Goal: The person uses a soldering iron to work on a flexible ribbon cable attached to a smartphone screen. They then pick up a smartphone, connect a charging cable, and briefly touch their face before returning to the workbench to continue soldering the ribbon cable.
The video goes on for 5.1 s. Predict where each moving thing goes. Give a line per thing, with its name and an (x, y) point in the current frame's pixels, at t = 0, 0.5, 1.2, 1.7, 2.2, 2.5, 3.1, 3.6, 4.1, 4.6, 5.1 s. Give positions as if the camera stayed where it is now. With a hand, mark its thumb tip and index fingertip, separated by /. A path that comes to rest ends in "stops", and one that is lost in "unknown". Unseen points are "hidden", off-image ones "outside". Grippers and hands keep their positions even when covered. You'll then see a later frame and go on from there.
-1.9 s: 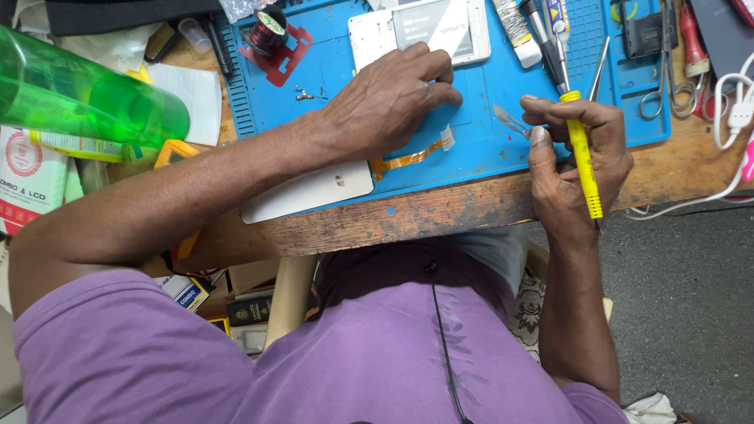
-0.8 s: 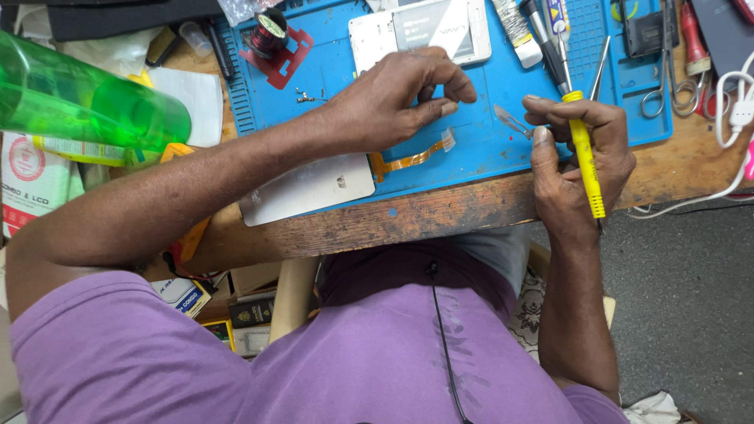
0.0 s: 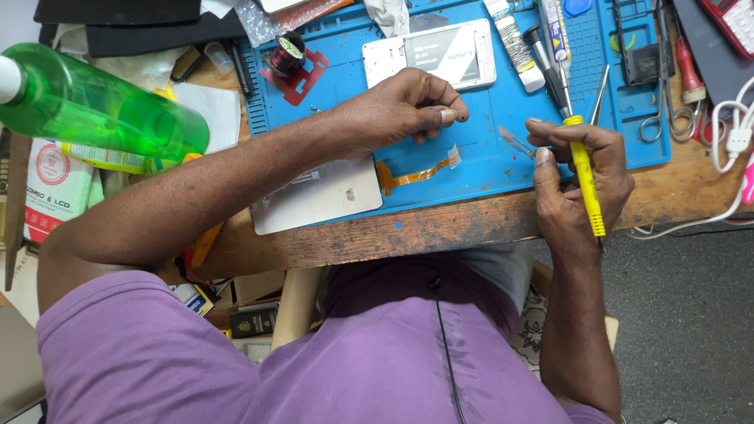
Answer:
yellow soldering iron: (582, 161) (580, 162) (571, 164) (573, 167) (551, 184) (541, 181) (533, 177) stops
left hand: (461, 117)/(462, 125) (462, 123)/(461, 129) (443, 130)/(447, 131) (436, 124)/(447, 116) (419, 138)/(449, 127) (417, 149)/(448, 124) stops
right hand: (542, 148)/(560, 137) (542, 150)/(559, 139) (522, 149)/(546, 142) (543, 160)/(552, 135) (521, 167)/(526, 151) (511, 172)/(521, 158) (506, 169)/(515, 155) stops

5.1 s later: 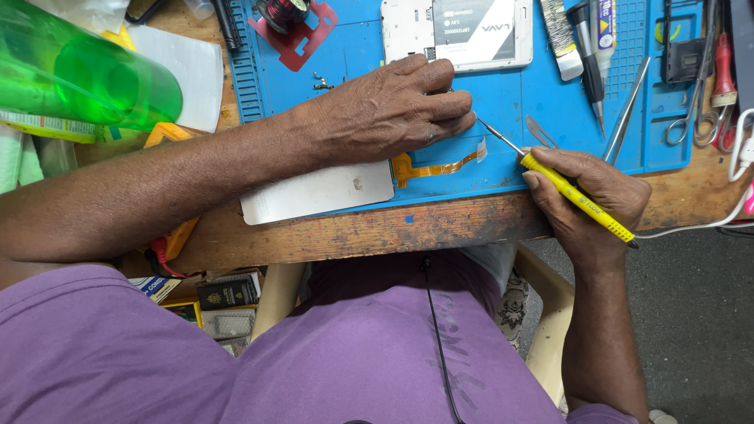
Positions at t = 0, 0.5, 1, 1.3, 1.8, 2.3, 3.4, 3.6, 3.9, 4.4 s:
yellow soldering iron: (557, 183) (563, 180) (565, 178) (565, 176) (566, 180) (565, 183) (573, 180) (573, 180) (565, 183) hidden
left hand: (432, 137)/(467, 109) (430, 133)/(465, 116) (430, 128)/(455, 117) (432, 129)/(460, 119) (442, 113)/(459, 109) (452, 118)/(473, 110) (437, 117)/(464, 114) (439, 122)/(461, 117) (439, 128)/(465, 123) (439, 131)/(470, 118)
right hand: (529, 168)/(541, 155) (536, 166)/(547, 153) (537, 165)/(548, 150) (537, 164)/(547, 150) (537, 167)/(547, 152) (539, 168)/(548, 155) (545, 165)/(555, 152) (546, 165)/(556, 152) (537, 167)/(548, 155) unknown

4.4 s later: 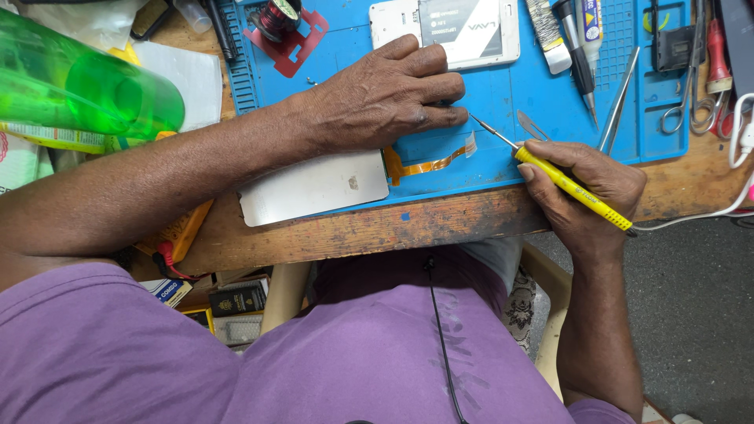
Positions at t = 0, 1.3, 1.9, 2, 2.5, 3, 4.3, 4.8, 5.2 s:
yellow soldering iron: hidden (555, 173) (561, 168) (562, 167) (582, 174) (566, 181) (540, 152) (520, 177) (520, 172)
left hand: (430, 125)/(460, 112) (432, 117)/(465, 113) (429, 122)/(457, 120) (427, 120)/(453, 121) (447, 118)/(449, 106) (452, 110)/(447, 110) (452, 160)/(443, 149) (454, 163)/(448, 153) (443, 168)/(456, 157)

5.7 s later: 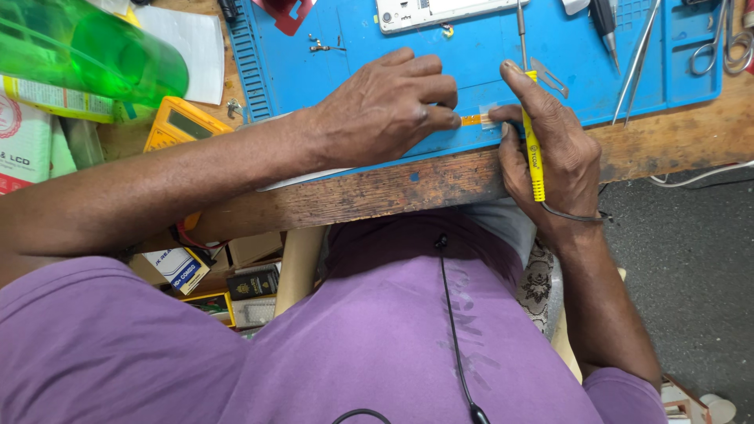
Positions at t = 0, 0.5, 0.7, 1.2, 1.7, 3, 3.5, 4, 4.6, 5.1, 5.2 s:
yellow soldering iron: (530, 120) (534, 123) (533, 124) (531, 123) (533, 125) (590, 168) (556, 203) (550, 201) (550, 197) (557, 190) (555, 189)
left hand: (445, 132)/(454, 125) (441, 137)/(454, 121) (434, 140)/(455, 123) (434, 139)/(465, 127) (431, 139)/(457, 131) (435, 138)/(463, 124) (435, 146)/(457, 122) stops
right hand: (508, 128)/(512, 79) (502, 132)/(514, 84) (501, 133)/(512, 82) (498, 135)/(510, 86) (499, 136)/(514, 87) (567, 166)/(577, 122) (524, 178)/(536, 167) (519, 176)/(530, 168) (519, 175)/(530, 167) (526, 170)/(532, 163) (524, 170)/(530, 162)

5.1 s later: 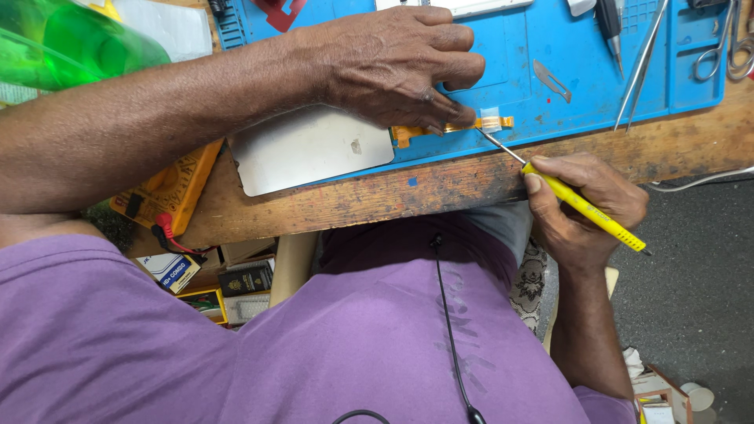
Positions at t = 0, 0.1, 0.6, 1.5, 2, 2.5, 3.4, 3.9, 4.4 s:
yellow soldering iron: (564, 192) (563, 192) (564, 186) (564, 187) (566, 184) (581, 185) (592, 181) (603, 175) (532, 158)
left hand: (439, 143)/(462, 122) (438, 143)/(461, 122) (437, 142)/(459, 122) (430, 136)/(459, 121) (430, 135)/(460, 120) (435, 140)/(465, 124) (434, 132)/(460, 122) (436, 129)/(459, 125) (421, 135)/(435, 120)
right hand: (534, 171)/(541, 163) (531, 171)/(538, 163) (532, 167)/(538, 159) (533, 167)/(538, 160) (534, 166)/(540, 158) (547, 166)/(554, 157) (563, 165)/(567, 159) (570, 159)/(579, 139) (492, 155)/(500, 129)

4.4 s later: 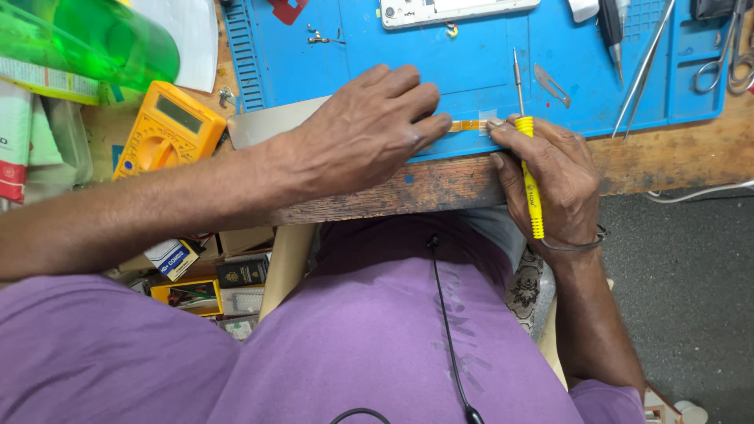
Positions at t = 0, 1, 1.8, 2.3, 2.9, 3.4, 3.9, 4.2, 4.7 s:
yellow soldering iron: (528, 155) (529, 123) (543, 114) (512, 138) (520, 133) (596, 100) (584, 96) stops
silver-backed phone screen with orange ribbon cable: (289, 124) (320, 133) (302, 97) stops
left hand: (422, 132)/(436, 118) (329, 167)/(345, 85) (425, 171)/(452, 115) (431, 181)/(444, 105) (453, 185)/(462, 110) stops
right hand: (490, 153)/(498, 127) (478, 133)/(493, 99) (491, 116)/(512, 94) (487, 129)/(479, 117) (493, 125)/(495, 112) (561, 94)/(570, 81) (550, 89)/(551, 92) (546, 90)/(547, 94) (544, 91)/(547, 95)

